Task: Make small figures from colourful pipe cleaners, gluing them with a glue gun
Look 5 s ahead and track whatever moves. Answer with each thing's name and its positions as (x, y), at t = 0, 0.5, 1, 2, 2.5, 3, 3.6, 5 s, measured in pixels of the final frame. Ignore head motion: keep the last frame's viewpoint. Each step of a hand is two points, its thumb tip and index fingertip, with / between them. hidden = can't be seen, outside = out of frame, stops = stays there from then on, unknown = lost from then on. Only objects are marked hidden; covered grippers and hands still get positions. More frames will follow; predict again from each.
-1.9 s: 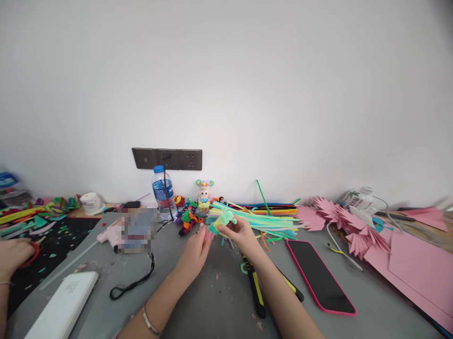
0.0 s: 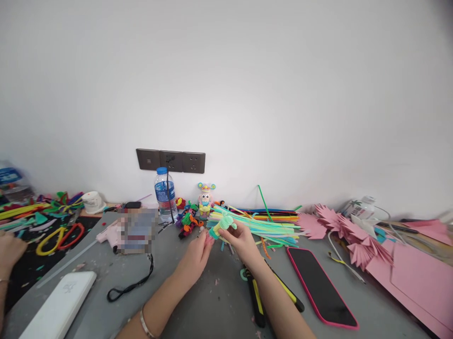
left hand: (211, 239)/(214, 237) (210, 238)/(212, 234) (207, 238)/(211, 234) (212, 240)/(210, 229) (212, 239)/(216, 228) (210, 241)/(213, 233) (211, 241)/(213, 244) (212, 242)/(214, 242)

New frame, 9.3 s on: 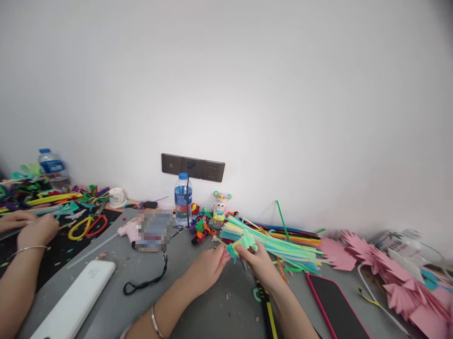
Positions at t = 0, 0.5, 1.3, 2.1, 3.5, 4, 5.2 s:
green, yellow and pink pipe cleaner figure: (237, 247) (238, 245) (235, 240) (241, 245) (237, 252) (214, 230) (231, 254)
left hand: (227, 255)/(226, 259) (228, 254)/(227, 259) (224, 249)/(225, 246) (234, 252)/(239, 265) (232, 260)/(228, 272) (218, 242)/(216, 251) (234, 267)/(215, 264)
right hand: (235, 244)/(236, 246) (235, 243)/(235, 246) (236, 238)/(235, 236) (244, 241)/(238, 239) (241, 256)/(238, 251) (250, 230)/(246, 234) (231, 262)/(227, 249)

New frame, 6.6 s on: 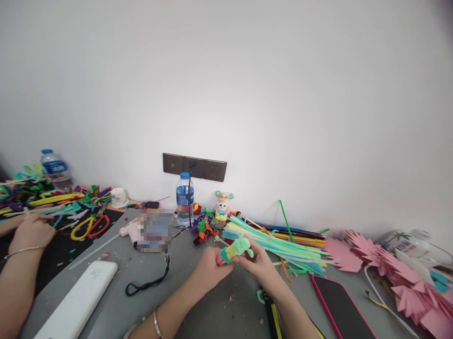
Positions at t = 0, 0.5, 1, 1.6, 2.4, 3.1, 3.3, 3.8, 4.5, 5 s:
green, yellow and pink pipe cleaner figure: (231, 251) (234, 250) (235, 252) (234, 248) (238, 244) (239, 243) (239, 242) (239, 243) (230, 229) (208, 216)
left hand: (236, 263)/(220, 266) (237, 262)/(223, 265) (236, 265)/(225, 268) (232, 259)/(234, 259) (231, 255)/(233, 249) (229, 252)/(232, 256) (229, 252)/(231, 257) (229, 252)/(232, 258) (232, 244)/(235, 248) (216, 229)/(219, 230)
right hand: (232, 258)/(233, 250) (234, 257)/(233, 249) (235, 253)/(235, 255) (236, 249)/(233, 244) (239, 243)/(237, 239) (238, 241)/(240, 242) (238, 240)/(243, 246) (238, 241)/(240, 243) (249, 234)/(242, 231) (285, 232)/(294, 230)

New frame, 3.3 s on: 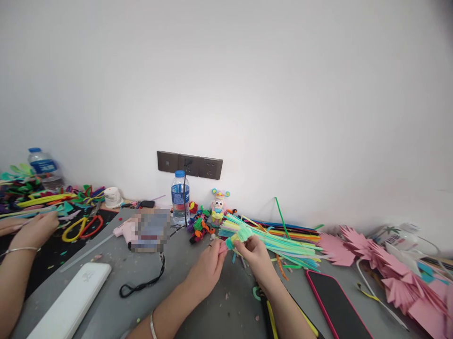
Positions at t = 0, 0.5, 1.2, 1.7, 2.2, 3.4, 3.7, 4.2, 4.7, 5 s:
green, yellow and pink pipe cleaner figure: (234, 240) (235, 241) (225, 227) (203, 214) (205, 216) (219, 227) (206, 222) (212, 224) (216, 230) (206, 223)
left hand: (225, 251)/(227, 255) (225, 251)/(228, 256) (227, 242)/(231, 246) (211, 228)/(215, 229) (212, 229)/(215, 233) (229, 245)/(229, 244) (218, 235)/(218, 238) (219, 242)/(206, 246) (208, 246)/(209, 240) (212, 237)/(210, 239)
right hand: (233, 238)/(239, 243) (234, 239)/(235, 241) (245, 232)/(237, 229) (280, 229)/(289, 226) (283, 225)/(279, 221) (273, 223)/(273, 228) (279, 224)/(280, 225) (256, 227)/(254, 232) (247, 230)/(246, 234) (248, 229)/(246, 234)

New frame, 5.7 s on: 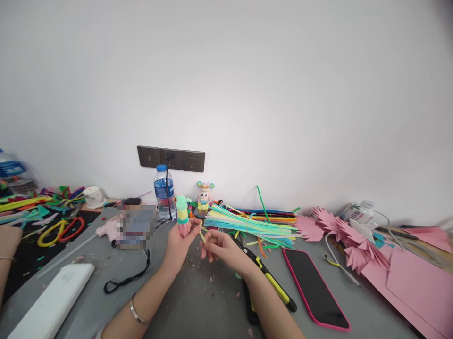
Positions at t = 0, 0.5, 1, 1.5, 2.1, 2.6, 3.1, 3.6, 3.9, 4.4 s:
green, yellow and pink pipe cleaner figure: (183, 215) (189, 217) (190, 219) (207, 231) (188, 216) (188, 215) (186, 215) (195, 219) (184, 215) (199, 221)
short yellow pipe cleaner piece: (203, 238) (210, 233) (211, 235) (215, 239) (210, 233) (213, 232) (210, 234) (209, 234) (209, 231) (210, 235)
left hand: (200, 226)/(197, 226) (205, 229)/(194, 238) (207, 232)/(199, 238) (217, 247)/(212, 247) (207, 231)/(200, 238) (206, 232)/(203, 231) (206, 230)/(202, 233) (208, 238)/(207, 238) (204, 229)/(200, 231) (212, 241)/(208, 242)
right hand: (202, 244)/(205, 246) (216, 226)/(220, 234) (215, 227)/(221, 235) (216, 225)/(221, 232) (219, 223)/(222, 230) (221, 221)/(224, 229) (218, 225)/(221, 232) (216, 227)/(220, 231) stops

